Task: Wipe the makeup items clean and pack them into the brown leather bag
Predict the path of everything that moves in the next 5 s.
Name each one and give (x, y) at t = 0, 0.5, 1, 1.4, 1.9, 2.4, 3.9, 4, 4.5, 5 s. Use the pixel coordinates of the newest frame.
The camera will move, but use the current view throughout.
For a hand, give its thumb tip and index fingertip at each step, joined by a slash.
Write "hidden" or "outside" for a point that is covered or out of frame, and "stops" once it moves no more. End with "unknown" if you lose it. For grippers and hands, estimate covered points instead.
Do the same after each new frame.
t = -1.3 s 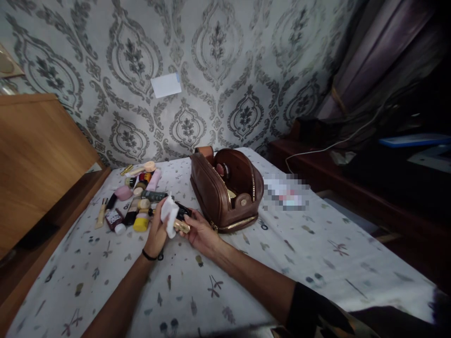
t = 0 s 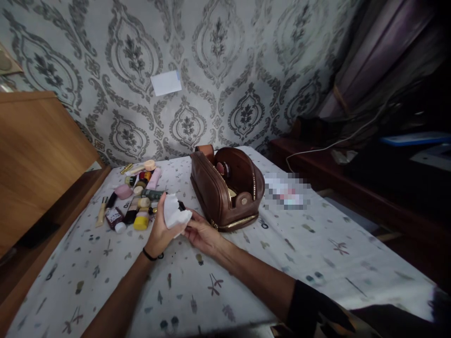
white wipe: (175, 213) (157, 208) (174, 214) (174, 219) (163, 218) (164, 209) (172, 212) (173, 212) (180, 210) hidden
glittery gold and black makeup case: (181, 210) (171, 214) (180, 209) (183, 210) (181, 219) (173, 226) (235, 157) (235, 160) (236, 163) (237, 164)
left hand: (184, 220)/(165, 193) (159, 206)/(167, 205) (184, 221)/(180, 200) (181, 222)/(181, 208) (165, 213)/(177, 209) (171, 209)/(175, 204) (175, 216)/(175, 216) (175, 217)/(175, 215) (186, 213)/(184, 213) (209, 183)/(225, 182)
right hand: (181, 219)/(183, 210) (181, 220)/(182, 213) (185, 211)/(179, 216) (196, 200)/(180, 211) (187, 213)/(178, 217) (175, 233)/(172, 226) (239, 157)/(239, 155) (240, 161)/(242, 160) (241, 165)/(244, 165) (243, 165)/(241, 164)

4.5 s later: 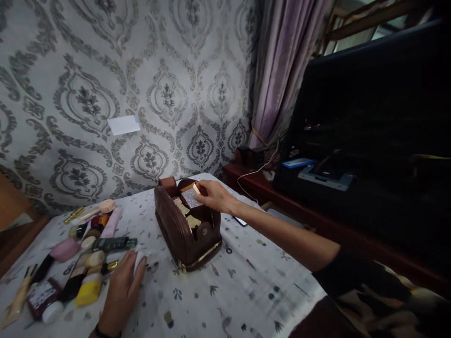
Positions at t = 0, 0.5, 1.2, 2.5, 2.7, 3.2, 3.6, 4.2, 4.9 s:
glittery gold and black makeup case: (192, 195) (193, 196) (191, 200) (193, 205) (192, 205) stops
left hand: (146, 260)/(146, 260) (169, 219)/(184, 215) (165, 224)/(178, 215) stops
right hand: (197, 197)/(198, 196) (198, 197)/(197, 195) (196, 200)/(189, 193) (194, 207)/(189, 198) (194, 206)/(188, 198) (195, 206)/(191, 205) (198, 214)/(194, 210) (196, 210)/(186, 199) (195, 209)/(187, 201)

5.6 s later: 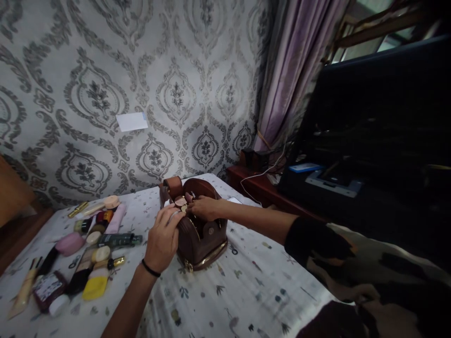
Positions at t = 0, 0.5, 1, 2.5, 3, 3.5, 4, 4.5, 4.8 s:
white wipe: hidden hidden (167, 205) (170, 209) (172, 208) hidden hidden hidden (79, 264)
left hand: (173, 224)/(188, 213) (173, 225)/(189, 213) (172, 224)/(186, 215) (173, 226)/(188, 213) (173, 226)/(186, 210) (118, 256)/(131, 246) (81, 267)/(83, 263) (86, 263)/(82, 262) (89, 261)/(81, 260)
right hand: (197, 216)/(190, 216) (200, 221)/(190, 216) (198, 217)/(189, 216) (231, 237)/(204, 240) (217, 236)/(195, 236) (153, 301)/(142, 300) (126, 303)/(121, 302) (129, 307)/(118, 310) (128, 306)/(118, 307)

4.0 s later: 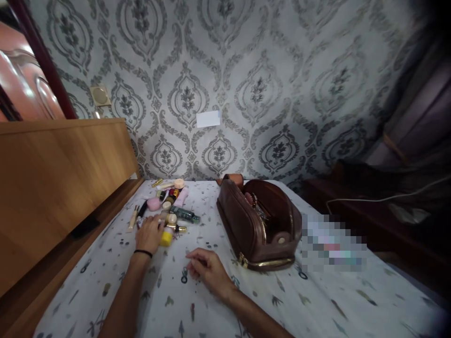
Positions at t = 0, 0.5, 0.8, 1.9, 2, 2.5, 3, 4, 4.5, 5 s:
white wipe: hidden hidden (159, 220) (179, 238) (177, 239) (175, 233) (177, 235) (181, 236) (183, 237) (193, 235)
beige foundation bottle with black cap: hidden hidden hidden (199, 242) (198, 241) (195, 236) (194, 239) (198, 241) (198, 237) (206, 235)
left hand: (162, 222)/(161, 220) (164, 221)/(161, 220) (165, 221)/(160, 218) (192, 241)/(193, 236) (191, 239)/(192, 232) (186, 222)/(183, 214) (184, 218)/(186, 216) unknown
right hand: (189, 262)/(185, 260) (190, 266)/(182, 263) (189, 265)/(183, 262) (210, 236)/(209, 234) (210, 236)/(210, 233) (200, 244)/(202, 237) (196, 249)/(198, 250) (198, 250)/(198, 247) (199, 245)/(200, 247) (206, 238)/(205, 245)

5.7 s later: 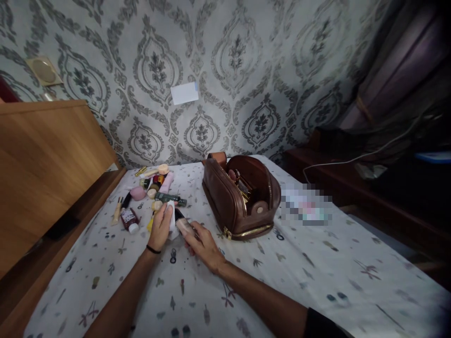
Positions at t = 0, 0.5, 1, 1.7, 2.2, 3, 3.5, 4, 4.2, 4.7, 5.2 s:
white wipe: (171, 218) (177, 220) (185, 224) (178, 221) (167, 231) (177, 236) (179, 235) (194, 244) (195, 245) (194, 242) (172, 246)
beige foundation bottle with black cap: (183, 224) (186, 224) (185, 213) (190, 223) (182, 225) (185, 215) (188, 221) (198, 213) (199, 211) (193, 212) (179, 231)
left hand: (171, 205)/(178, 204) (181, 210)/(175, 199) (194, 222)/(181, 199) (184, 214)/(179, 203) (168, 206)/(171, 205) (174, 207)/(174, 203) (178, 212)/(178, 214) (191, 225)/(193, 229) (195, 228)/(197, 233) (192, 225)/(195, 226) (168, 210)/(171, 215)
right hand: (182, 230)/(186, 235) (194, 218)/(189, 233) (196, 216)/(189, 227) (183, 228)/(186, 228) (180, 237)/(181, 228) (188, 222)/(184, 220) (190, 218)/(185, 220) (200, 207)/(189, 212) (203, 206)/(190, 213) (196, 214)/(188, 215) (180, 233)/(173, 231)

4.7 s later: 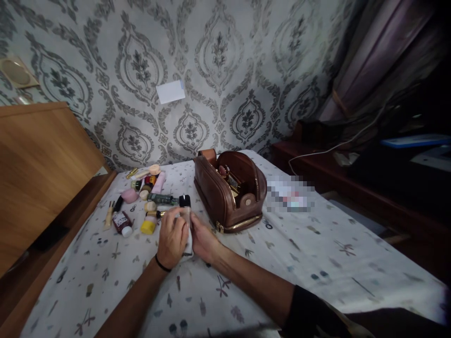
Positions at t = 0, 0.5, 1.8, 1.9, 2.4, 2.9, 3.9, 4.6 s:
white wipe: (187, 238) (165, 244) (171, 211) (171, 211) (162, 210) (164, 210) (189, 227) (194, 229)
beige foundation bottle with black cap: (185, 209) (172, 230) (185, 214) (184, 216) (174, 223) (181, 220) (191, 210) (194, 212)
left hand: (184, 222)/(188, 223) (159, 209)/(163, 215) (171, 211)/(174, 209) (171, 211)/(173, 206) (163, 206)/(168, 210) (164, 208)/(167, 208) (188, 225)/(185, 232) (191, 229)/(191, 229)
right hand: (188, 211)/(181, 213) (173, 231)/(166, 230) (187, 208)/(182, 212) (183, 216)/(179, 215) (174, 232)/(171, 221) (180, 223)/(182, 217) (193, 204)/(193, 208) (194, 204)/(188, 210)

